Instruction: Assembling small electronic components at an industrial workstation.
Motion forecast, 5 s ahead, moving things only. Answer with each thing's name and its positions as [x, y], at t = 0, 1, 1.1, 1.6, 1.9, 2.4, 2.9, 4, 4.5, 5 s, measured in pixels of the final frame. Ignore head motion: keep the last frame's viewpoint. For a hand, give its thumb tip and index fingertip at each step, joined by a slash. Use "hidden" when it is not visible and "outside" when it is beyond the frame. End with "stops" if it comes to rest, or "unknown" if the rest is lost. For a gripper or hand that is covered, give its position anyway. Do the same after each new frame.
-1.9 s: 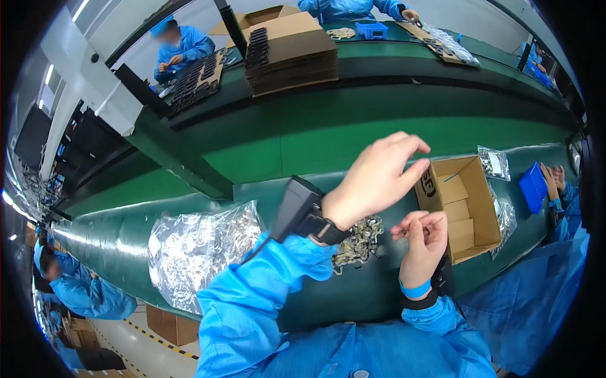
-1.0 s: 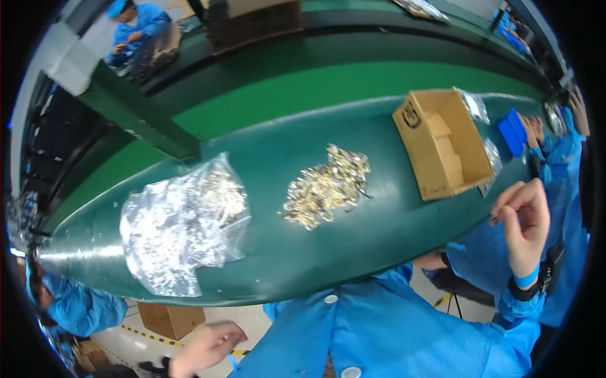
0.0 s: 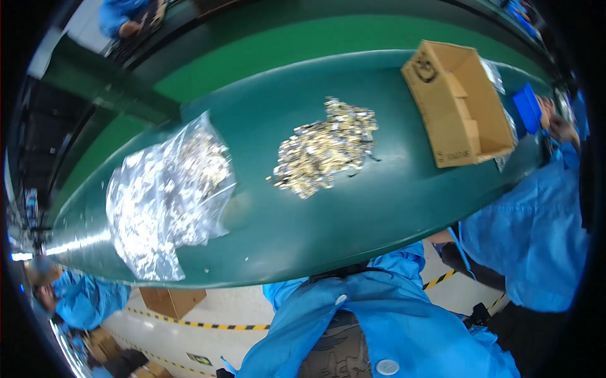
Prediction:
small gold and black flex cable: hidden hidden [448, 286] [452, 135] [407, 110] [336, 81] [323, 108] [324, 113] [326, 117] [320, 114]
left hand: [262, 317]/[256, 319] [266, 324]/[262, 328] [259, 330]/[260, 334] [100, 269]/[139, 281] unknown
right hand: [428, 327]/[420, 323] [449, 305]/[440, 301] [458, 285]/[443, 281] [466, 145]/[442, 113] [291, 193]/[278, 206] [332, 92]/[323, 60] [330, 105]/[329, 98] [329, 115]/[334, 105] [335, 114]/[335, 106] [327, 120]/[322, 102]

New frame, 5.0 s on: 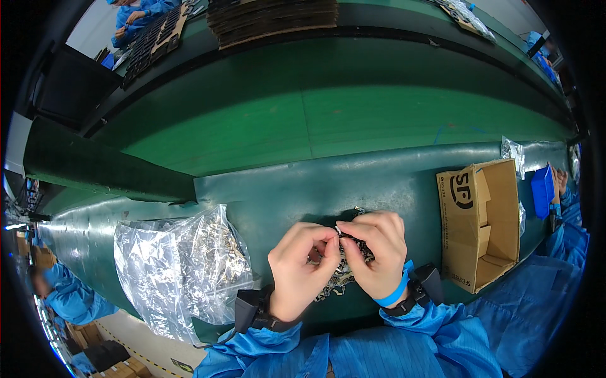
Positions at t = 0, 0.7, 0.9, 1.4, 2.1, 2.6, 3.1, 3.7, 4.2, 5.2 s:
small gold and black flex cable: [341, 234] [345, 227] [330, 229] [332, 220] [331, 222] [338, 223] [341, 228] [284, 194] [290, 192] [324, 201]
tiny white adhesive backing tab: [338, 229] [363, 221] hidden hidden hidden hidden hidden hidden [464, 208] [464, 208]
left hand: [335, 239]/[332, 235] [336, 232]/[334, 230] [316, 225]/[317, 227] [310, 214]/[311, 217] [324, 223]/[324, 221] [332, 228]/[330, 222] [334, 233]/[331, 229] [269, 200]/[269, 194] [274, 189]/[275, 191] [314, 210]/[310, 199]
right hand: [347, 239]/[346, 227] [375, 234]/[377, 229] [475, 250]/[481, 249] [520, 218]/[522, 219] [337, 232]/[336, 217] [346, 224]/[345, 220] [347, 232]/[347, 226] [392, 183]/[388, 182] [364, 195]/[367, 191] [338, 215]/[344, 185]

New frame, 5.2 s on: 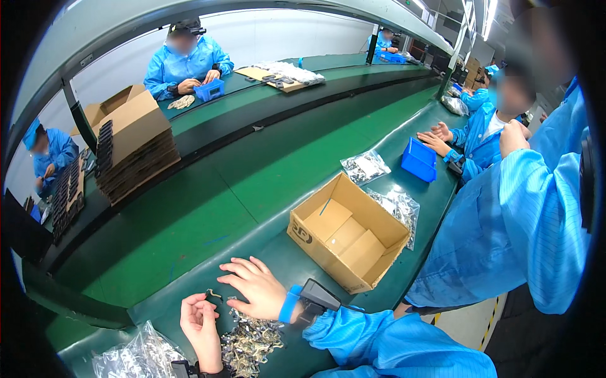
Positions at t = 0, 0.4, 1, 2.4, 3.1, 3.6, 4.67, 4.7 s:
small gold and black flex cable: [213, 295] [214, 303] [222, 306] [220, 306] [218, 307] [215, 310] [189, 299] [190, 297]
left hand: [209, 304]/[204, 298] [205, 302]/[202, 304] [213, 303]/[210, 305] [210, 305]/[208, 306] [207, 305]/[204, 308] [201, 310]/[201, 314] [181, 294]/[182, 296] [178, 292]/[179, 294]

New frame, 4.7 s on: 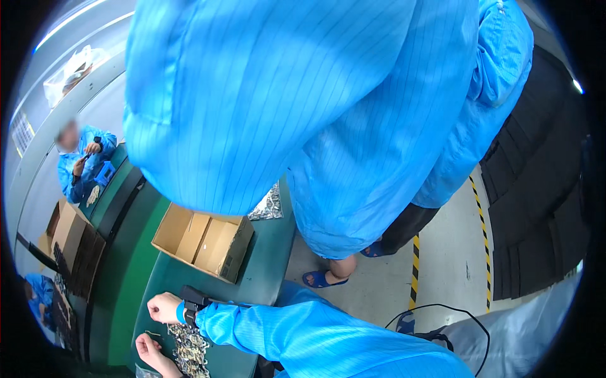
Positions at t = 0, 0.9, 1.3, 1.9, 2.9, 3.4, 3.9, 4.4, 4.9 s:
small gold and black flex cable: [153, 335] [159, 323] [163, 327] [148, 333] [153, 330] stops
left hand: [143, 334]/[147, 336] [158, 327]/[158, 327] [160, 330]/[160, 330] [138, 334]/[142, 336] [149, 334]/[150, 335] [148, 335]/[150, 336] unknown
right hand: [154, 314]/[157, 315] [164, 328]/[163, 323] [164, 327]/[165, 325] [163, 292]/[165, 294] stops

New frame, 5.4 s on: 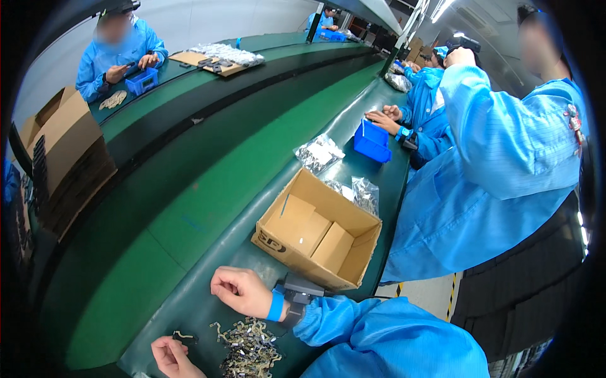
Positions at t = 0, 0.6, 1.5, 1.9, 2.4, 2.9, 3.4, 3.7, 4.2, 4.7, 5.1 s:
small gold and black flex cable: [183, 335] [182, 334] [180, 331] [181, 331] [180, 314] [180, 311] [184, 313] [183, 320] [180, 330] stops
left hand: [172, 339]/[175, 340] [174, 338]/[176, 339] [171, 336]/[174, 337] [173, 336]/[175, 336] [180, 320]/[176, 317] [178, 315]/[177, 318] [181, 317]/[180, 317] [182, 325]/[181, 323] [170, 335]/[174, 335] stops
right hand: [217, 288]/[219, 289] [216, 288]/[219, 289] [211, 285]/[214, 285] [212, 284]/[213, 284] [236, 255]/[243, 261] [235, 252]/[234, 256] [240, 241]/[246, 247] [230, 269]/[234, 275] [218, 283]/[220, 283] [213, 283]/[215, 284] [213, 284]/[217, 285]

